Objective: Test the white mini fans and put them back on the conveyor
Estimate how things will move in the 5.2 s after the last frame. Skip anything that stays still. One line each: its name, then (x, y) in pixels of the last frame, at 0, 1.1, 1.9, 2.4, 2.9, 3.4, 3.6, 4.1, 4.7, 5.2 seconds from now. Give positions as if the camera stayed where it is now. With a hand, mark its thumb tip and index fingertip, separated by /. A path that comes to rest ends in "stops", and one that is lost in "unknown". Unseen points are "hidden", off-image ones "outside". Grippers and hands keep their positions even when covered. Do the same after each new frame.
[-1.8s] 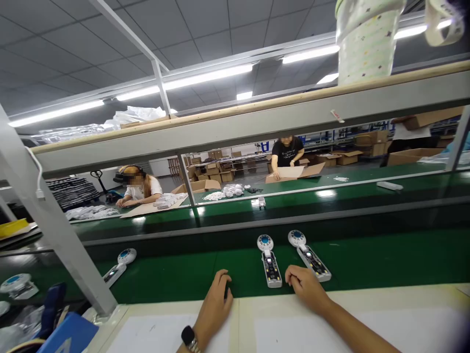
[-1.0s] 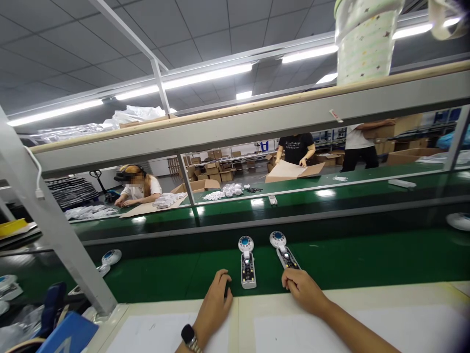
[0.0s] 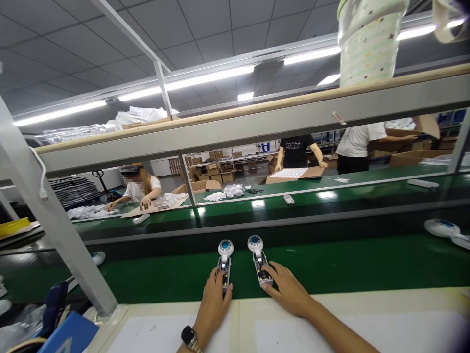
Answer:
white mini fan with blue center: (224, 263) (202, 263) (201, 262) (195, 273) (213, 293) (213, 306) (215, 303) stops
white mini fan with blue center: (260, 261) (241, 266) (247, 253) (251, 267) (254, 277) (259, 291) stops
left hand: (230, 285)/(226, 272) (207, 279)/(205, 275) (212, 276)/(210, 275) (203, 273)/(203, 269) (227, 275)/(229, 282) (234, 293)/(230, 283) (234, 295)/(231, 282) (235, 296)/(234, 282) stops
right hand: (265, 285)/(261, 270) (251, 284)/(246, 270) (254, 260)/(258, 257) (247, 277)/(246, 272) (251, 270)/(250, 267) (256, 293)/(255, 277) stops

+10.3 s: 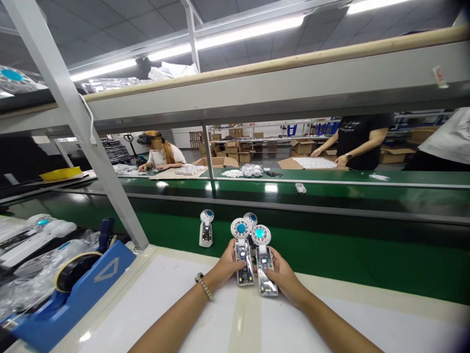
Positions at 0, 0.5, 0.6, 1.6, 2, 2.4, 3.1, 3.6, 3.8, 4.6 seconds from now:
white mini fan with blue center: (243, 253) (244, 252) (245, 253) (202, 230) stops
white mini fan with blue center: (264, 260) (265, 259) (265, 260) (260, 226) stops
white mini fan with blue center: (206, 228) (206, 228) (206, 228) (206, 228) (166, 220) (166, 222) (197, 239) (243, 264) (263, 256) (257, 260)
white mini fan with blue center: (250, 222) (250, 222) (250, 222) (250, 222) (193, 221) (179, 220) (224, 275) (389, 320) (356, 271) (300, 261)
left hand: (249, 263)/(245, 243) (251, 263)/(247, 243) (251, 263)/(247, 243) (212, 218)/(211, 217) (170, 230)/(164, 229) (167, 230)/(161, 228) unknown
right hand: (262, 267)/(261, 248) (262, 267)/(262, 248) (262, 267)/(262, 248) (285, 231)/(296, 221) (195, 242)/(207, 231) (183, 238)/(191, 230) (222, 310)/(228, 265) (296, 307)/(285, 271) (291, 264)/(290, 246) (290, 261)/(285, 252)

